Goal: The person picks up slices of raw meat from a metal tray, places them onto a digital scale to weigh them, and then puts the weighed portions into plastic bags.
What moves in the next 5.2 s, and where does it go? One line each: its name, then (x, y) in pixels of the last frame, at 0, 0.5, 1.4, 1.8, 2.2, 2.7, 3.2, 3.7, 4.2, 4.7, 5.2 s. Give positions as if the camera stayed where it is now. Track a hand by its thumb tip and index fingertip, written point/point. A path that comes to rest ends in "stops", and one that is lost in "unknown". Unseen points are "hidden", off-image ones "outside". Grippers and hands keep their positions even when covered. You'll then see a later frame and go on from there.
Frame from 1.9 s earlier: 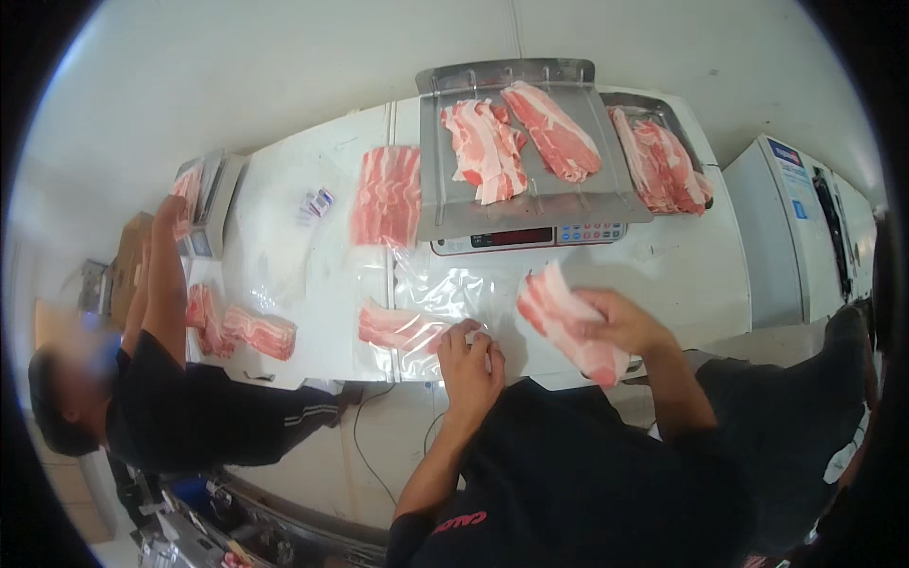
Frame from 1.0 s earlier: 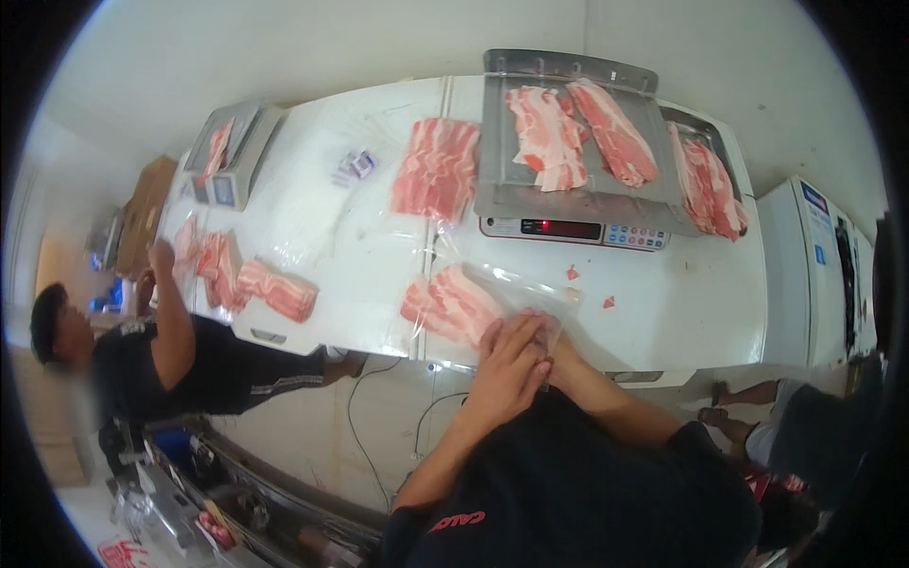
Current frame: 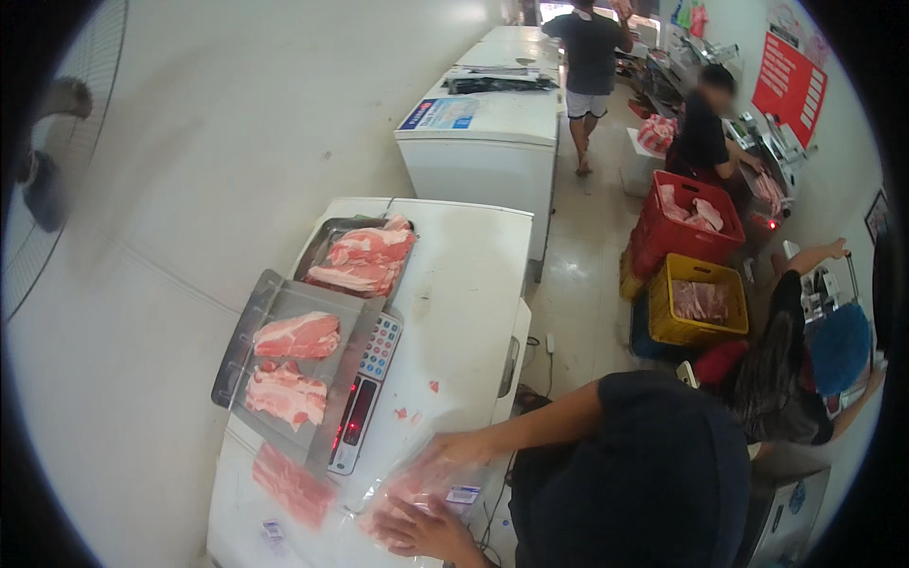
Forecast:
clear plastic bag: (415, 497) (413, 507) (429, 489) (424, 480) (432, 450) (425, 463) (400, 491) (404, 512) (418, 492) (415, 511) (414, 507)
ragged raw pork slices: (286, 395) (280, 401) (267, 398) (252, 403) (366, 422) (493, 384) (483, 412) (410, 489) (411, 463) hidden hidden
pale fatty pork slices: hidden hidden hidden hidden (293, 370) (293, 370) (293, 370) (293, 370) (293, 370) (283, 376) (275, 381)
left hand: (427, 500)/(390, 501) (433, 501)/(394, 501) (428, 503)/(402, 502) (454, 510)/(432, 514) (363, 477)/(353, 476) (441, 451)/(424, 475) (457, 463)/(453, 467) (461, 451)/(444, 451) (476, 426)/(464, 427) (399, 502)/(367, 504) (388, 507)/(352, 509)
right hand: (433, 481)/(420, 483) (277, 422)/(277, 408) (273, 419)/(264, 400) (255, 421)/(245, 412) (361, 444)/(315, 439) (458, 374)/(437, 405) (467, 423)/(456, 443) (411, 492)/(401, 499) (420, 468)/(411, 467) (450, 484)/(447, 484) (285, 400)/(283, 390)

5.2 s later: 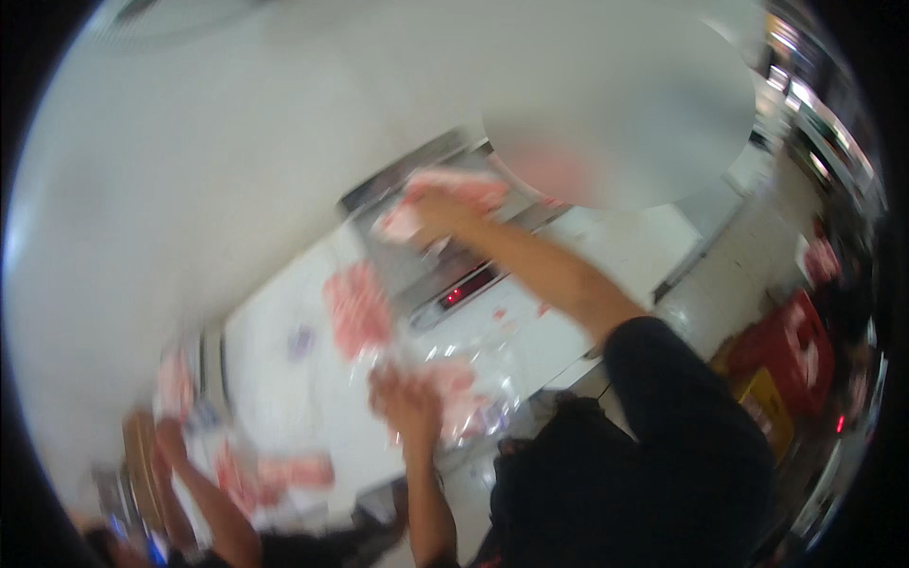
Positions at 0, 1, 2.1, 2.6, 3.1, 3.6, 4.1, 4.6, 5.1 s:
clear plastic bag: (447, 398) (462, 387) (426, 400) (452, 401) (448, 398) (460, 398) (460, 398) (452, 413) (447, 401)
pale fatty pork slices: (405, 222) (479, 274) (434, 398) hidden hidden hidden hidden hidden hidden
streaky raw pork slices: (460, 189) (460, 189) (460, 189) (460, 189) (454, 189) (462, 191) (438, 236) (579, 371) (566, 379)
left hand: (423, 385)/(392, 366) (452, 260)/(445, 260) (513, 384)/(503, 383) (474, 405)/(434, 377) (464, 406)/(425, 380) (482, 305)/(452, 266) (432, 221)/(432, 214) (497, 386)/(498, 391) (528, 406)/(514, 401)
right hand: (404, 242)/(408, 232) (499, 257)/(450, 232) (463, 394)/(443, 382) (530, 381)/(520, 382) (455, 191)/(461, 172) (450, 184)/(441, 165) (468, 211)/(452, 198) (600, 350)/(548, 351) (566, 368)/(524, 370)

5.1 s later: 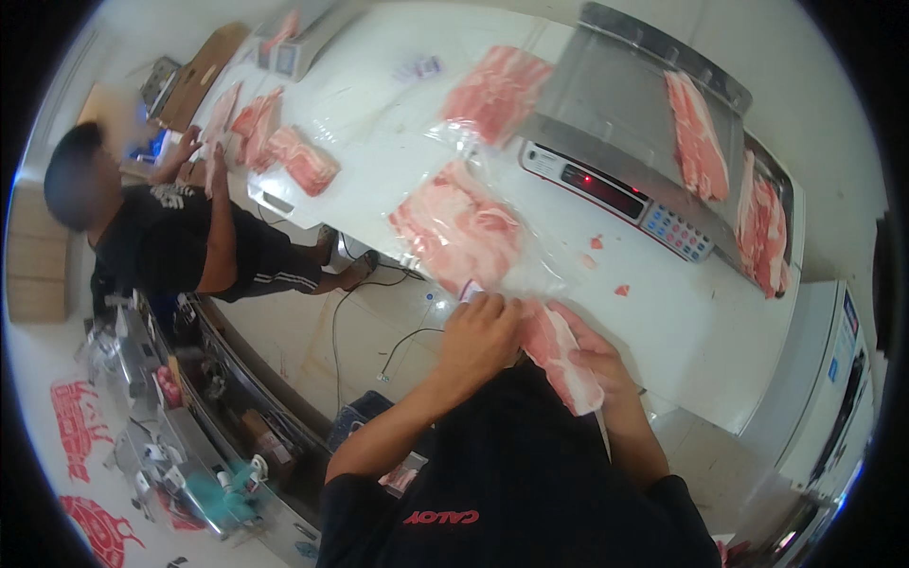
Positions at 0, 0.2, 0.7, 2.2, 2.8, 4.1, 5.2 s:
clear plastic bag: (472, 239) (472, 233) (475, 247) (491, 257) (510, 281) (486, 261) (500, 251)
streaky raw pork slices: (560, 355) (501, 243) (500, 251) (494, 252) hidden hidden hidden
streaky raw pork slices: (696, 135) (696, 135) (696, 135) (696, 135) (689, 131) (551, 342) (513, 240)
left hand: (513, 328)/(510, 311) (521, 322)/(526, 304) (539, 357)/(543, 336) (469, 162)/(462, 163) (539, 169)/(535, 147) (525, 344)/(521, 334) (478, 264)/(465, 216)
right hand: (572, 353)/(549, 302) (487, 250)/(477, 213) (507, 275)/(505, 249) (508, 314)/(502, 305) (695, 152)/(708, 152) (559, 354)/(543, 311) (538, 284)/(541, 262)

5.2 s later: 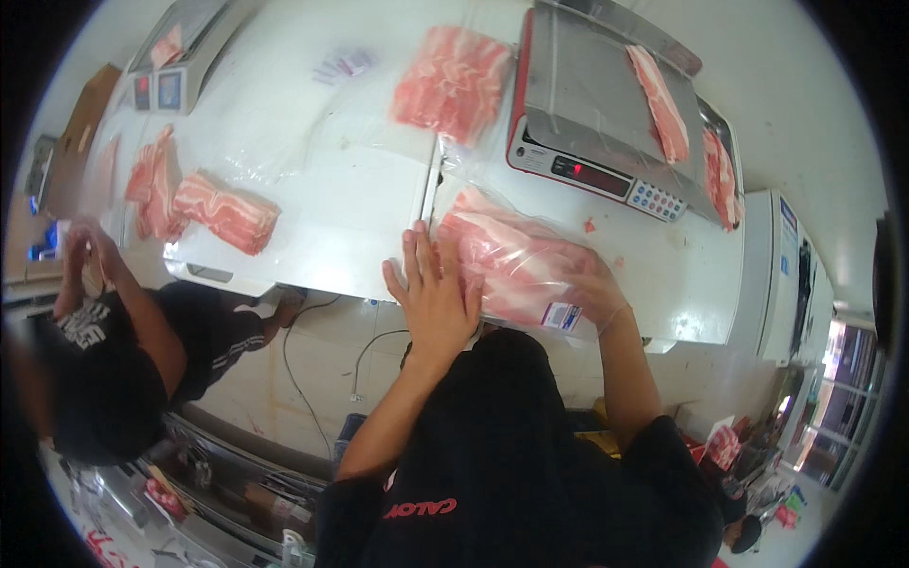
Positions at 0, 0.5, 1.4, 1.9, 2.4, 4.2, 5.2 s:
clear plastic bag: (518, 267) (529, 270) (582, 289) (579, 292) (566, 303) (530, 270) (533, 270)
streaky raw pork slices: (659, 104) (659, 104) (655, 106) (666, 80) (710, 313) (517, 266) hidden
left hand: (477, 279)/(453, 233) (533, 338)/(533, 283) (613, 318)/(614, 272) (608, 331)/(601, 292) (697, 326)/(724, 288) (599, 344)/(594, 331) (566, 358)/(579, 289)
right hand: (549, 284)/(539, 259) (600, 311)/(588, 303) (642, 113)/(648, 100) (661, 85)/(658, 79) (714, 307)/(715, 290) (581, 249)/(536, 237) (627, 294)/(639, 268)

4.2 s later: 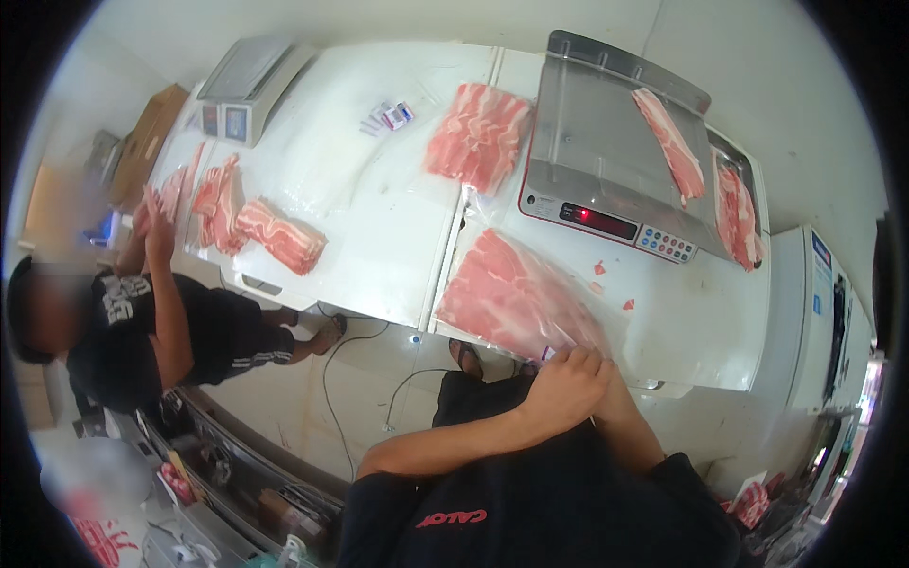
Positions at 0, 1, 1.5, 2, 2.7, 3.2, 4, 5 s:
clear plastic bag: (523, 301) (531, 303) (531, 306) (559, 305) (513, 296) (524, 298) (514, 295) (494, 289)
left hand: (602, 380)/(597, 367) (571, 393)/(588, 328) (482, 230)/(486, 220) (450, 234)/(456, 228) (569, 374)/(554, 352) (566, 362)/(557, 362) (500, 334)/(485, 298) (496, 337)/(476, 300)
right hand: (583, 287)/(547, 278) (633, 333)/(648, 308) (598, 301)/(609, 299) (633, 326)/(646, 329) (578, 342)/(587, 341) (531, 317)/(539, 271) (529, 311)/(534, 283) (520, 325)/(522, 299)

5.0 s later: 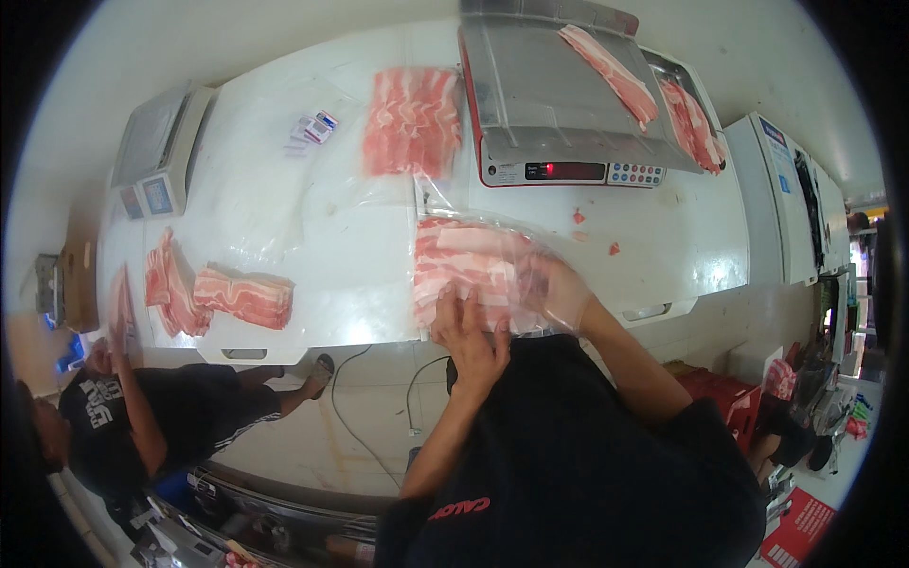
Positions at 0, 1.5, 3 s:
clear plastic bag: (490, 277) (534, 269) (670, 270)
thin raw pork strip: hidden (773, 91) (758, 222)
left hand: (499, 319)/(468, 291) (501, 323)/(476, 310) (745, 199)/(733, 181)
right hand: (520, 299)/(513, 272) (778, 127)/(785, 110) (765, 207)/(748, 150)

